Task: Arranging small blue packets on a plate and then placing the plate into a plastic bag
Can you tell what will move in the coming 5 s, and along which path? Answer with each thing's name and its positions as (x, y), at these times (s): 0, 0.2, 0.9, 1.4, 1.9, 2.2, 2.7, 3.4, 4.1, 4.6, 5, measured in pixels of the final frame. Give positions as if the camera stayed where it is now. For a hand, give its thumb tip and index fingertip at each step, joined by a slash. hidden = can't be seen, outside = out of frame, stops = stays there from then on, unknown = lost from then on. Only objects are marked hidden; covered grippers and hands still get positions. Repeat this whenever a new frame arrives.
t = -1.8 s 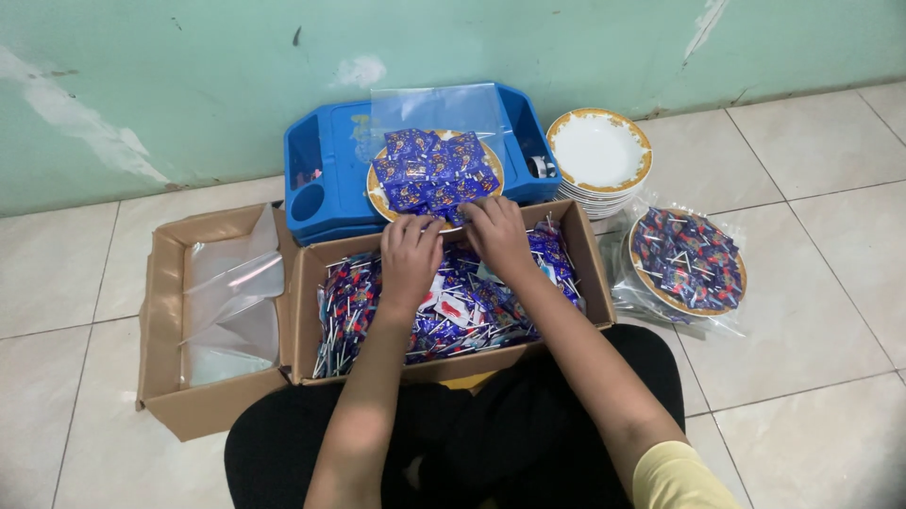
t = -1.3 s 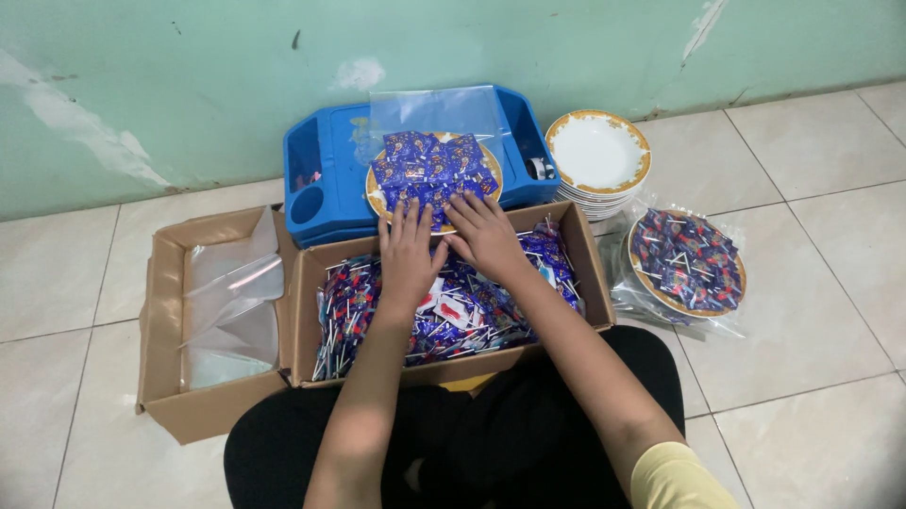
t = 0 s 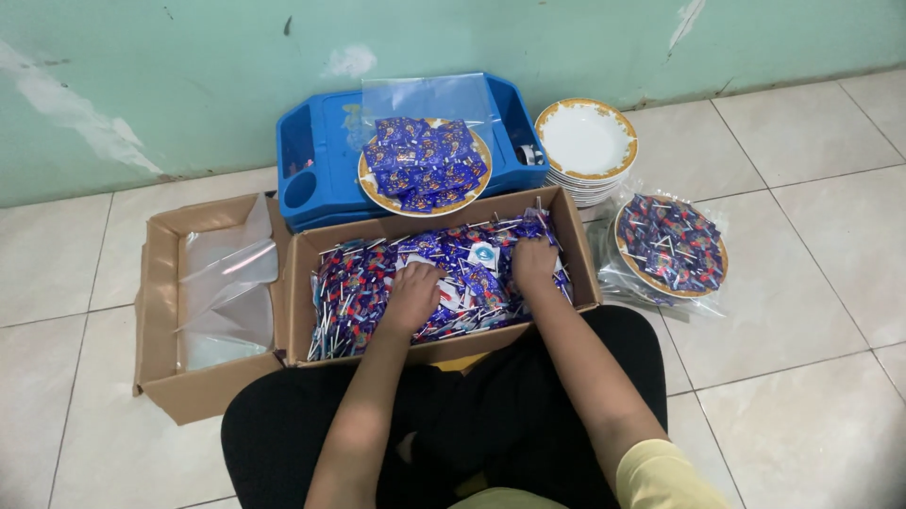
blue lollipop packet: hidden hidden hidden (425, 254) (380, 222) (405, 200) (409, 198) (416, 197) hidden hidden hidden
blue lollipop packet: hidden hidden hidden hidden hidden hidden hidden (481, 236) (445, 188) stops
left hand: (437, 290)/(444, 276) (438, 291)/(446, 275) (456, 300)/(463, 297) (437, 272)/(441, 262) (369, 235)/(380, 223) (373, 214)/(391, 203) (388, 212)/(395, 206) (398, 219)/(408, 199) (402, 259)/(407, 231) (398, 258)/(407, 235) (400, 263)/(407, 240)
right hand: (523, 247)/(525, 250) (516, 249)/(518, 254) (474, 275)/(468, 265) (475, 266)/(471, 261) (473, 274)/(474, 260) (471, 277)/(474, 260) (472, 280)/(474, 259) (496, 246)/(493, 239) (462, 188)/(454, 177) (454, 177)/(454, 178) (472, 177)/(465, 166)

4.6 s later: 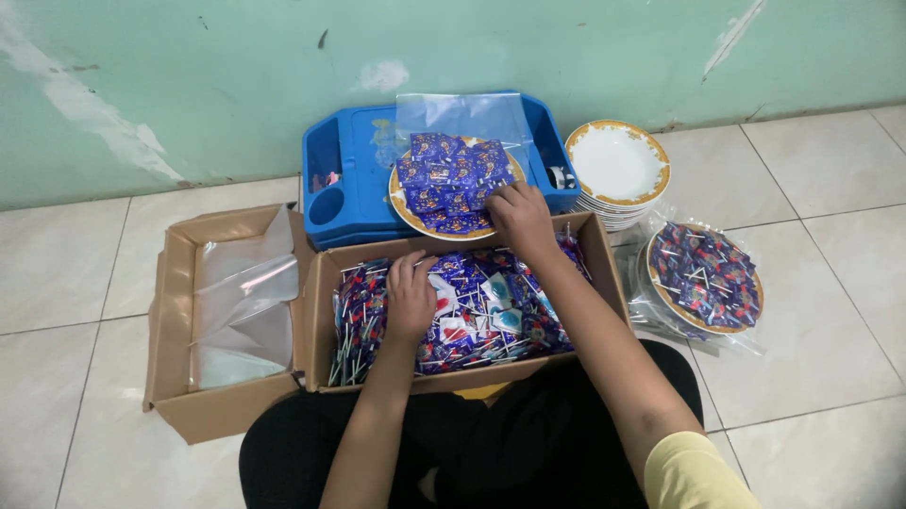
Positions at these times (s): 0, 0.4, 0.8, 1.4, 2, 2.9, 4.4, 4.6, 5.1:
blue lollipop packet: hidden hidden hidden hidden (534, 287) (473, 183) (463, 190) (463, 190) hidden
blue lollipop packet: hidden hidden hidden hidden hidden hidden hidden (477, 286) (504, 224)
left hand: (425, 283)/(436, 260) (425, 287)/(433, 264) (431, 299)/(439, 288) (439, 297)/(444, 282) (440, 304)/(446, 281) (449, 298)/(453, 287) (446, 293)/(458, 292) (442, 288)/(453, 281) (410, 274)/(419, 262)
right hand: (488, 203)/(488, 204) (507, 204)/(500, 193) (558, 257)/(551, 250) (526, 272)/(522, 272) (531, 290)/(534, 288) (485, 199)/(485, 197) (483, 304)/(481, 299) (484, 303)/(482, 298) (531, 237)/(534, 237)

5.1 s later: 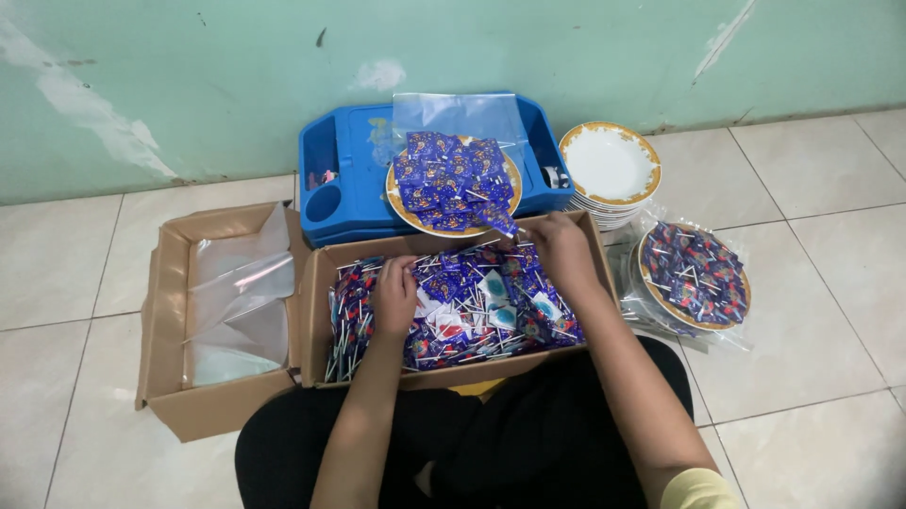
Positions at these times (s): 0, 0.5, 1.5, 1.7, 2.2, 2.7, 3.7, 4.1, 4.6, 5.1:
gold-rimmed plate of blue packets: (453, 185) (453, 185) (453, 185) (453, 185) (453, 185) (453, 185) (453, 185) (461, 194) (467, 244) (463, 244)
clear plastic bag: (456, 123) (456, 123) (456, 123) (456, 123) (456, 123) (456, 123) (456, 123) (465, 128) (456, 170) (445, 172)
blue lollipop packet: (498, 222) (481, 190) hidden hidden hidden hidden hidden hidden hidden hidden
blue lollipop packet: hidden hidden (514, 256) (491, 263) (517, 255) (485, 203) hidden hidden hidden hidden
left hand: (406, 271)/(415, 259) (412, 276)/(423, 264) (439, 305)/(444, 282) (440, 302)/(445, 288) (438, 302)/(444, 292) (437, 300)/(444, 291) (372, 228)/(376, 214) (391, 208)/(378, 183) (407, 269)/(383, 244) (401, 268)/(397, 264)
right hand: (525, 235)/(528, 235) (504, 193)/(504, 194) (527, 253)/(527, 253) (514, 263)/(514, 263) (543, 249)/(543, 244) (504, 190)/(510, 193) (519, 210)/(519, 205) (501, 224)/(509, 212) (513, 275)/(518, 261) (506, 277)/(514, 261)

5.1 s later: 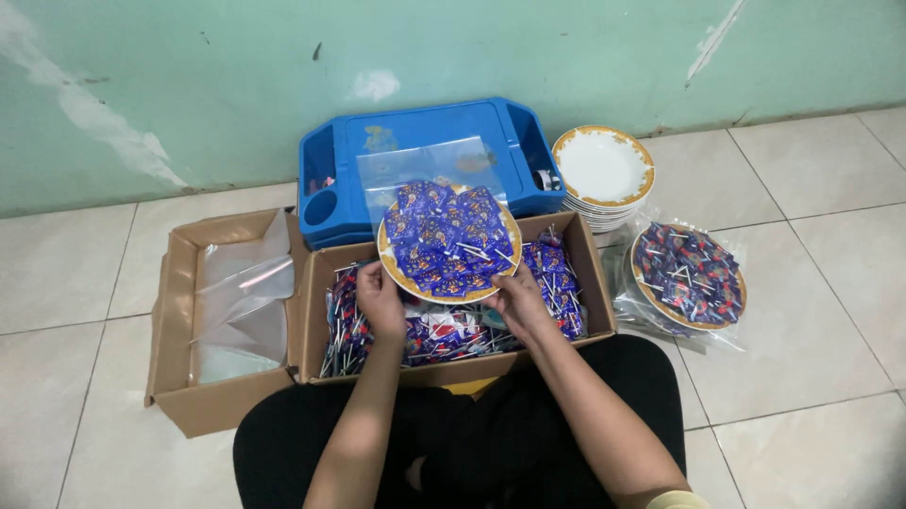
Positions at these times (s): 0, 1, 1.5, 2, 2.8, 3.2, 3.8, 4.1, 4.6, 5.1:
gold-rimmed plate of blue packets: (449, 243) (449, 225) (451, 208) (440, 189) (442, 174) (442, 174) (446, 183) (451, 191) (450, 187) (434, 204)
clear plastic bag: (430, 174) (421, 159) (432, 173) (454, 222) (460, 230) (463, 229) (460, 239) (459, 234) (456, 221) (439, 226)
left hand: (391, 267)/(387, 263) (403, 271)/(399, 264) (416, 282)/(421, 272) (452, 312)/(461, 306) (429, 341)/(400, 305) (391, 238)/(408, 241) (394, 244)/(406, 244) (397, 254)/(405, 260) (401, 263)/(402, 270) (399, 291)/(395, 292)
right hand: (492, 274)/(500, 260) (503, 249)/(500, 237) (487, 241)/(488, 233) (458, 228)/(463, 216) (452, 326)/(450, 255) (537, 181)/(534, 191) (522, 212)/(522, 215) (526, 225)/(533, 234) (533, 225)/(537, 230) (476, 231)/(466, 235)

